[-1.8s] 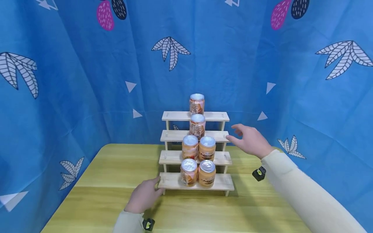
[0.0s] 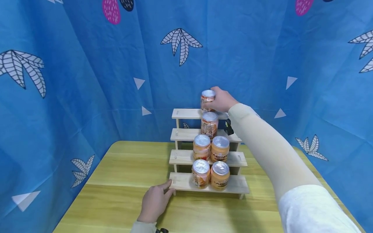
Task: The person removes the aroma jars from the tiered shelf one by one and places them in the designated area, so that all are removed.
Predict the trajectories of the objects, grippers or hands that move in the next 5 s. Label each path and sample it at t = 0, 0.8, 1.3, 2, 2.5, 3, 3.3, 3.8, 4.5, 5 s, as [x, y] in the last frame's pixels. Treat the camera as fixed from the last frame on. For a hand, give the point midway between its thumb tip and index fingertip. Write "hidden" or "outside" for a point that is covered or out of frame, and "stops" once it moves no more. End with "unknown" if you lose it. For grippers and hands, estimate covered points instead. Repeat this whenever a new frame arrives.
orange aroma jar with silver lid: [208, 101] [230, 101] [257, 106] [261, 142] [256, 157] [254, 163] [254, 162] [252, 165] stops
right hand: [208, 98] [230, 94] [256, 99] [259, 136] [254, 152] [252, 157] [251, 158] [252, 138] [234, 125] [221, 124]

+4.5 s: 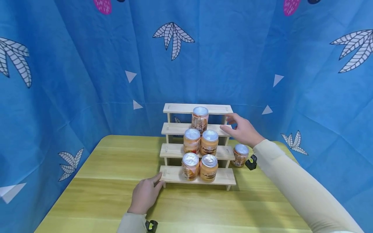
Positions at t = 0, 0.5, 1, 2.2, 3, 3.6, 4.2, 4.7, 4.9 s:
orange aroma jar with silver lid: [200, 119] [200, 119] [200, 118] [201, 118] [215, 116] [233, 114] [251, 119] [256, 131] [256, 133]
right hand: [223, 120] [211, 119] [203, 115] [201, 115] [216, 113] [234, 110] [251, 114] [257, 126] [257, 129]

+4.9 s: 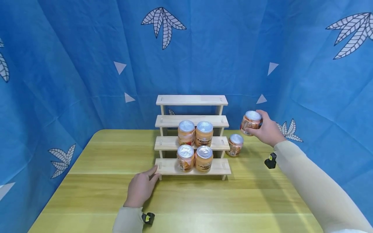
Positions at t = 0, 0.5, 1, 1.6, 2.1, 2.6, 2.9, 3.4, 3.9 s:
orange aroma jar with silver lid: [251, 123] [251, 129] [252, 133] [250, 140] [250, 143] [248, 143] stops
right hand: [251, 119] [252, 125] [252, 130] [250, 138] [250, 141] [248, 141] [250, 140] [253, 127] [240, 117]

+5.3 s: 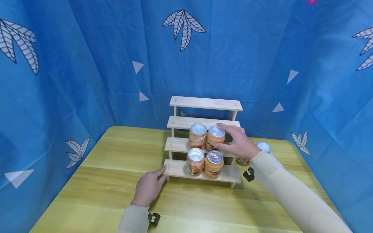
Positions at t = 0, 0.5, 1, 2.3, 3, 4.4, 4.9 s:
orange aroma jar with dark lettering: [216, 138] [217, 138] [229, 137] [284, 136] [284, 145] [279, 157] [277, 157]
right hand: [216, 134] [215, 134] [227, 130] [281, 129] [280, 138] [275, 150] [278, 147]

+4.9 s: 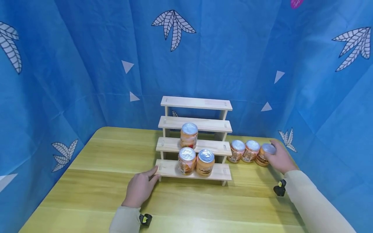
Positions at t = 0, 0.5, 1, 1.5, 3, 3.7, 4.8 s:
orange aroma jar with fruit label: [189, 135] [189, 135] [189, 135] [189, 135] [189, 134] [205, 135] [232, 137]
right hand: [267, 145] [252, 135] [229, 132] [212, 131] [188, 131] [203, 130] [232, 131]

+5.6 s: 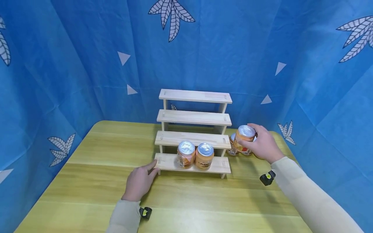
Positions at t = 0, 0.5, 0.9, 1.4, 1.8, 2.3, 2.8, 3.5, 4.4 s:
orange aroma jar with fruit label: [244, 138] [243, 142] [239, 150] [235, 154] [235, 155] [234, 154] [234, 154] [234, 154] hidden
orange aroma jar with dark lettering: [204, 157] [204, 157] [204, 157] [204, 157] [204, 157] [204, 157] [204, 157] [204, 156] [219, 154]
right hand: [243, 131] [242, 135] [238, 144] [233, 149] [232, 150] [232, 141] [216, 143] [201, 152] [215, 148]

